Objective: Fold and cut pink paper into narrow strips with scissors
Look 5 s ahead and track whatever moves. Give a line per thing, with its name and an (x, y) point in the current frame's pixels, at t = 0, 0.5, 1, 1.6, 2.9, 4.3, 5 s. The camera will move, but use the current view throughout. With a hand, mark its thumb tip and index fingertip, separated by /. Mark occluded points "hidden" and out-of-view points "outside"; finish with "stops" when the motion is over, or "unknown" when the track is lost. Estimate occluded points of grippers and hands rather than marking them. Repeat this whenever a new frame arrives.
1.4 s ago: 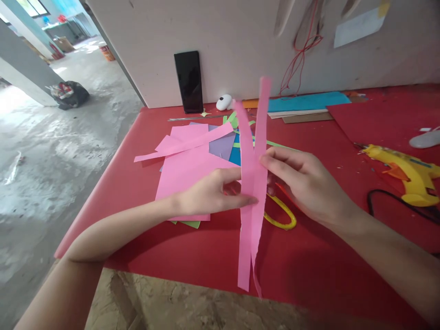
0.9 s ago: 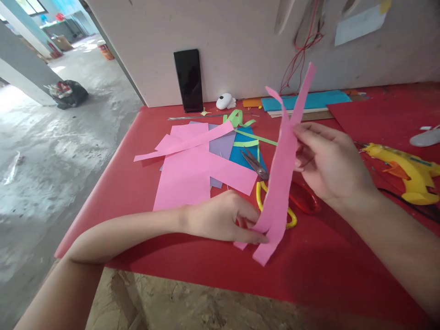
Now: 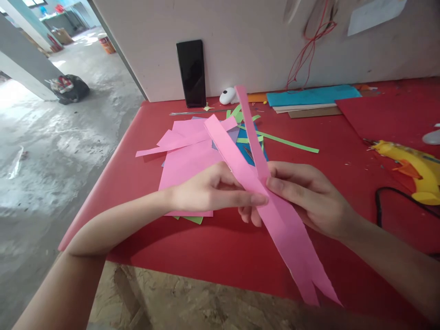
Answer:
pink paper strip: (274, 209) (277, 212) (269, 201) (259, 195) (253, 201) (274, 203) (275, 200)
left hand: (278, 209)/(259, 222) (294, 218)/(265, 216) (277, 198)/(262, 209) (260, 181)/(266, 196) (261, 186)/(257, 200) (280, 213)/(258, 219) (289, 201)/(254, 210)
right hand: (259, 180)/(261, 204) (253, 179)/(291, 208) (254, 171)/(289, 198) (259, 179)/(257, 197) (256, 184)/(279, 211) unknown

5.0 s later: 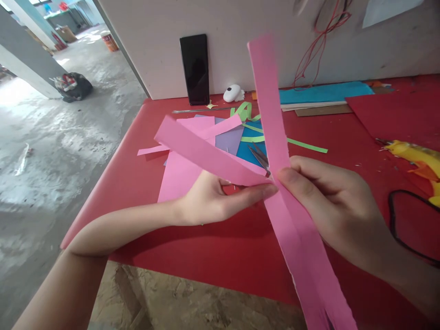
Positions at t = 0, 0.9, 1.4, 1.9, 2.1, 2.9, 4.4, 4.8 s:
pink paper strip: (285, 204) (275, 194) (277, 205) (274, 200) (274, 200) (276, 205) (269, 191) (264, 189)
left hand: (303, 206)/(262, 213) (305, 217)/(278, 210) (297, 221)/(266, 246) (296, 211)/(279, 223) (298, 207)/(276, 221) (300, 209)/(273, 229) (285, 193)/(268, 197) (293, 204)/(273, 215)
right hand: (275, 166)/(298, 199) (263, 176)/(281, 213) (265, 186)/(290, 214) (264, 178)/(275, 210) (263, 177)/(275, 209) (257, 180)/(282, 208) (255, 163)/(281, 186) (252, 171)/(281, 195)

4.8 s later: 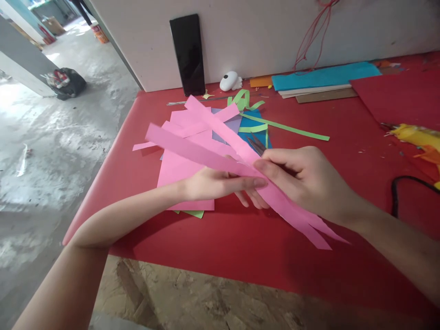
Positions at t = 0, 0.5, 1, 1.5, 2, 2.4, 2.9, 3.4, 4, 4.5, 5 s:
left hand: (291, 193)/(271, 205) (288, 185)/(263, 187) (292, 182)/(267, 198) (283, 179)/(265, 195) (289, 188)/(270, 205) (282, 194)/(269, 207) (282, 192)/(268, 206) (283, 208)/(271, 212) (293, 191)/(268, 212) (288, 191)/(265, 206) (286, 199)/(270, 207)
right hand: (248, 160)/(279, 185) (253, 155)/(285, 179) (257, 153)/(291, 179) (255, 156)/(291, 177) (253, 157)/(286, 182) (248, 161)/(282, 187) (243, 162)/(273, 189) (236, 169)/(275, 189) (246, 162)/(262, 189) (248, 153)/(278, 178) (244, 163)/(260, 180)

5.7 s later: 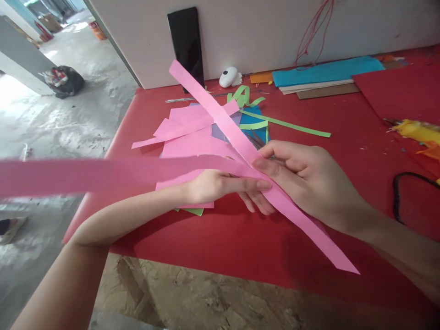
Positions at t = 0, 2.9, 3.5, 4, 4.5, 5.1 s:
pink paper strip: (258, 172) (264, 165) (263, 166) (264, 166) (264, 173) (263, 169)
left hand: (278, 189)/(271, 204) (283, 184)/(251, 190) (286, 171)/(238, 190) (283, 186)/(251, 192) (271, 193)/(234, 195) (278, 175)/(237, 189)

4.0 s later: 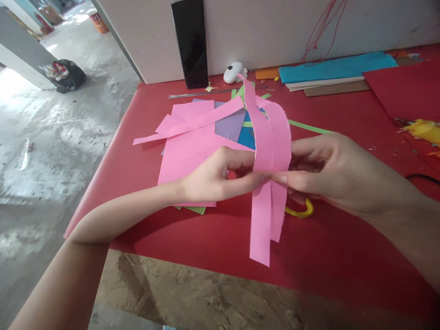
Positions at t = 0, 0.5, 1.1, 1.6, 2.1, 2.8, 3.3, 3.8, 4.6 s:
pink paper strip: (272, 165) (272, 172) (271, 168) (276, 164) (276, 174) (273, 169) (273, 176) (275, 164) (269, 167)
left hand: (293, 187)/(257, 192) (279, 193)/(238, 194) (289, 174)/(243, 189) (306, 171)/(259, 187) (297, 183)/(265, 194) (299, 173)/(248, 192) (279, 183)/(262, 200) (294, 171)/(260, 183) (275, 182)/(258, 189)
right hand: (271, 179)/(270, 185) (270, 191)/(266, 192) (264, 176)/(267, 187) (272, 170)/(279, 188) (271, 179)/(281, 202) (266, 175)/(264, 183) (272, 185)/(272, 199) (268, 173)/(276, 190) (265, 171)/(288, 186)

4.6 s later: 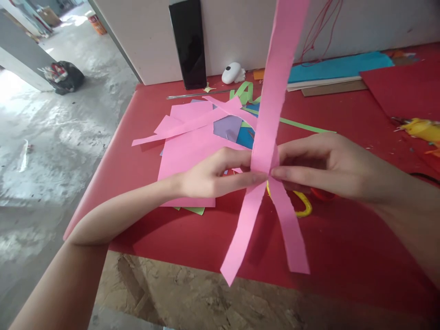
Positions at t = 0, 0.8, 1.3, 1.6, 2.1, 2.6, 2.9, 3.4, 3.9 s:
pink paper strip: (267, 167) (266, 161) (268, 164) (267, 160) (266, 159) (269, 159) (270, 161) (269, 160) (269, 146)
left hand: (273, 182)/(256, 189) (278, 169)/(267, 176) (282, 162)/(274, 172) (278, 161)/(277, 171) (268, 163)/(278, 171) (267, 163)/(280, 174) (269, 166)/(272, 177) (270, 162)/(264, 179) (265, 160)/(256, 177)
right hand: (263, 171)/(285, 185) (264, 168)/(270, 181) unknown

